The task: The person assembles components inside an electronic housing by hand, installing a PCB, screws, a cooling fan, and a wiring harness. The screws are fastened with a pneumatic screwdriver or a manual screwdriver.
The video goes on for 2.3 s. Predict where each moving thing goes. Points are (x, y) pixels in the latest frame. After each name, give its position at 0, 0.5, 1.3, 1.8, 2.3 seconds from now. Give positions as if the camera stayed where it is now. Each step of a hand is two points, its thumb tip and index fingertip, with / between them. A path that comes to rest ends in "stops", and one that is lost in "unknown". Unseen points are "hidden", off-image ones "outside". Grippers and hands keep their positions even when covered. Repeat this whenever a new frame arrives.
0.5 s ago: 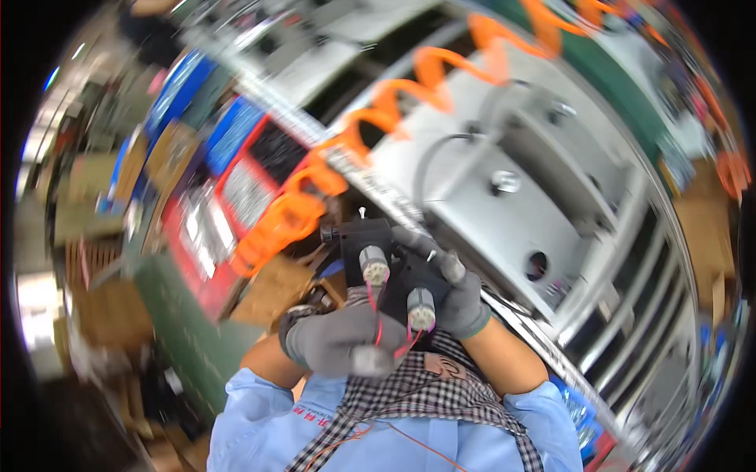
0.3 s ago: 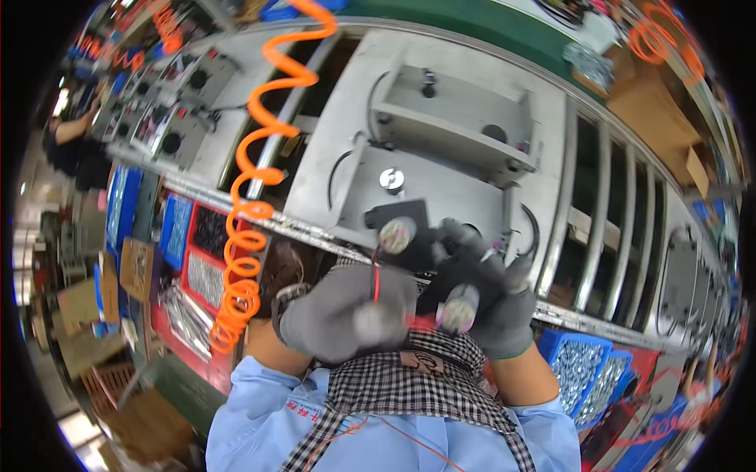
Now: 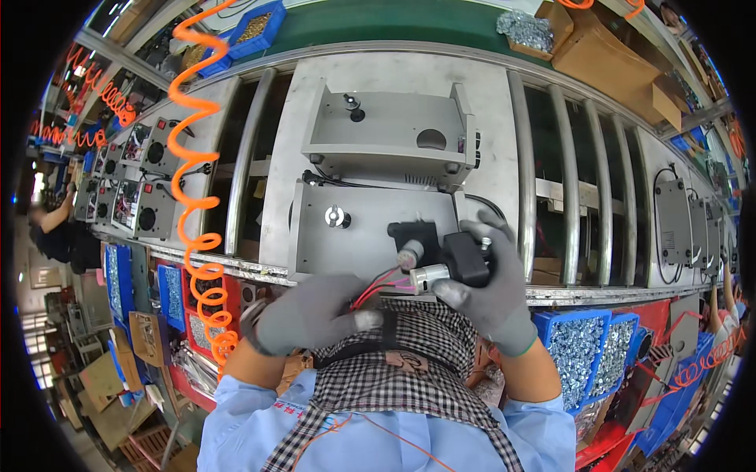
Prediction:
black motor assembly with silver motor and red/black wires: (413, 245) (428, 257) stops
black motor assembly with silver motor and red/black wires: (458, 263) (563, 146) (434, 127) (430, 137) hidden
left hand: (372, 315)/(362, 285) (426, 145)/(438, 127) (416, 101)/(422, 95) (434, 127)/(437, 100) (387, 121)/(394, 99)
right hand: (435, 287)/(463, 225) (510, 181)/(595, 71) (441, 148)/(432, 81) (439, 148)/(447, 98) (407, 143)/(413, 124)

